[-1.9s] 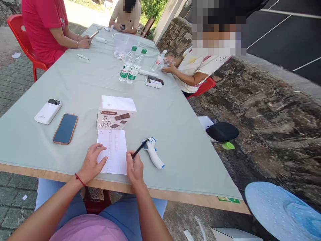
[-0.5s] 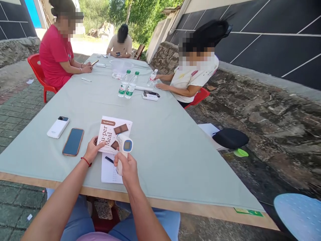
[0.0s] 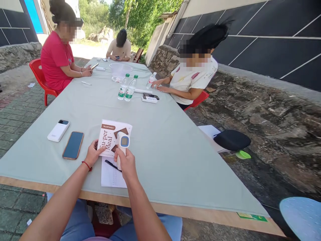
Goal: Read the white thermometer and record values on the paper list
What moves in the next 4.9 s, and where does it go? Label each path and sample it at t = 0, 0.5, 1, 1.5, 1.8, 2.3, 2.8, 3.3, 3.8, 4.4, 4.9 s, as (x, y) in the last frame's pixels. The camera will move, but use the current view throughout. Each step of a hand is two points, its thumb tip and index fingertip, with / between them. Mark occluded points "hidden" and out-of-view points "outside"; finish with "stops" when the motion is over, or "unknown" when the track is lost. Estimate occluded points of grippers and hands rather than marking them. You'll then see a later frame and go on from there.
white infrared thermometer: (122, 147) (121, 146) (121, 147) (122, 152) (127, 158) (135, 159) (138, 158) (152, 157) (156, 161) (160, 168) (160, 168)
Super Meal chocolate box: (114, 139) (114, 138) (113, 138) (114, 138) (114, 138) (113, 137) (113, 137) (114, 138) (114, 138) (115, 127) (117, 128)
black pen: (112, 165) (112, 165) (112, 165) (112, 165) (112, 165) (112, 165) (112, 165) (112, 165) (112, 165) (120, 167) (155, 167)
left hand: (106, 146)/(101, 140) (106, 147)/(101, 140) (106, 146)/(101, 140) (106, 146)/(101, 140) (106, 145)/(101, 140) (105, 144)/(101, 139) (105, 144)/(101, 139) (105, 145)/(101, 139) (107, 146)/(103, 138) (110, 137)/(106, 128) (116, 178)/(118, 167)
right hand: (116, 148)/(115, 152) (116, 147)/(114, 150) (115, 148)/(115, 154) (114, 156)/(114, 159) (116, 164)/(115, 166) (121, 165)/(119, 165) (122, 164)/(121, 166) (138, 163)/(133, 165) (153, 166)/(158, 159) (123, 171)/(121, 168) (137, 165)/(138, 167)

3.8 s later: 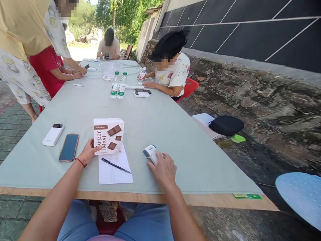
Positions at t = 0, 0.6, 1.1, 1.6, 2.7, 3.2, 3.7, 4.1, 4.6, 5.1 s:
white infrared thermometer: (152, 155) (155, 161) stops
Super Meal chocolate box: (108, 137) (109, 126) stops
black pen: (116, 166) (113, 165) (146, 162) (137, 166) (134, 168) (134, 167) (135, 167) stops
left hand: (102, 146)/(99, 138) (105, 137)/(101, 128) (114, 176)/(115, 165) (123, 189)/(124, 177) stops
right hand: (150, 161)/(154, 153) (121, 168)/(119, 166) (133, 161)/(134, 163) (123, 164)/(123, 165) stops

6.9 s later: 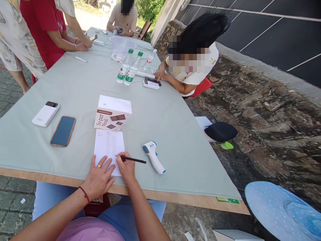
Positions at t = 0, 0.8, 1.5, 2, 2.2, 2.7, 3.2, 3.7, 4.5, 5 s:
white infrared thermometer: (153, 157) (153, 157) (153, 157) (148, 150) (148, 149) (119, 146) (118, 142) (116, 138) stops
Super Meal chocolate box: (113, 114) (113, 114) (113, 114) (111, 114) (110, 114) (107, 121) (108, 119) (108, 117) stops
black pen: (131, 159) (132, 159) (113, 148) (105, 144) stops
left hand: (115, 178)/(116, 167) (115, 178)/(116, 167) (97, 132)/(87, 119) unknown
right hand: (119, 156)/(118, 157) (120, 155)/(119, 156) (117, 151)/(116, 150) (145, 155)/(148, 153) (145, 153)/(145, 152) (114, 146)/(113, 150) (111, 142)/(111, 147) (108, 140)/(108, 145) (108, 141)/(108, 146) (106, 143)/(108, 146)

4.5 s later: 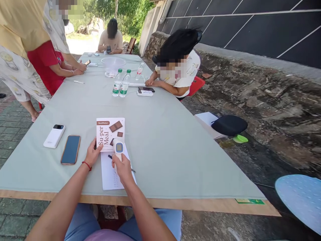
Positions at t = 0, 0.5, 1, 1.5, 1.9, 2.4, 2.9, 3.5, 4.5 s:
white infrared thermometer: (118, 152) (118, 154) (125, 163) (130, 168) (140, 155) (151, 159) (155, 164) stops
black pen: (111, 157) (111, 157) (111, 157) (111, 157) (111, 157) (111, 157) (124, 163) (141, 180) (136, 174)
left hand: (102, 144)/(102, 138) (102, 143)/(101, 136) (103, 143)/(101, 134) (102, 143)/(100, 134) (103, 144)/(101, 135) (103, 147)/(99, 136) (100, 144)/(94, 136) (103, 146)/(97, 136) (104, 147)/(98, 136)
right hand: (113, 155)/(114, 159) (111, 157)/(114, 159) (112, 169)/(115, 166) (114, 175)/(117, 171) (135, 162)/(137, 154) (151, 164)/(154, 158) (133, 169)/(132, 170) (128, 172)/(127, 170) (125, 171)/(124, 171)

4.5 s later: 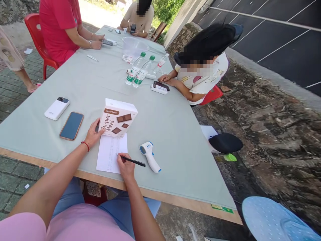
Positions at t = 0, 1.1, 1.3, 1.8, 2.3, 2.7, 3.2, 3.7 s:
black pen: (131, 160) (132, 161) (132, 160) (133, 160) (132, 160) (134, 160) (142, 162) (130, 146)
right hand: (119, 156)/(118, 156) (120, 156)/(118, 156) (120, 157)/(118, 156) (121, 156)/(119, 156) (121, 156)/(119, 156) (122, 156)/(120, 156) (127, 154)/(125, 156) (126, 155)/(127, 156)

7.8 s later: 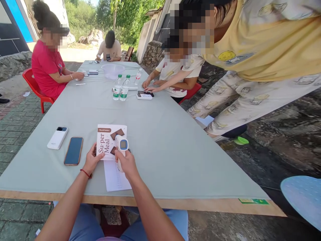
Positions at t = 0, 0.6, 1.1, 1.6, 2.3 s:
white infrared thermometer: (121, 149) (123, 149) (122, 148) (123, 150) (131, 163)
right hand: (115, 150)/(116, 155) (117, 150)/(116, 155) (116, 149)/(116, 154) (116, 152)/(117, 158) (122, 170)/(120, 169)

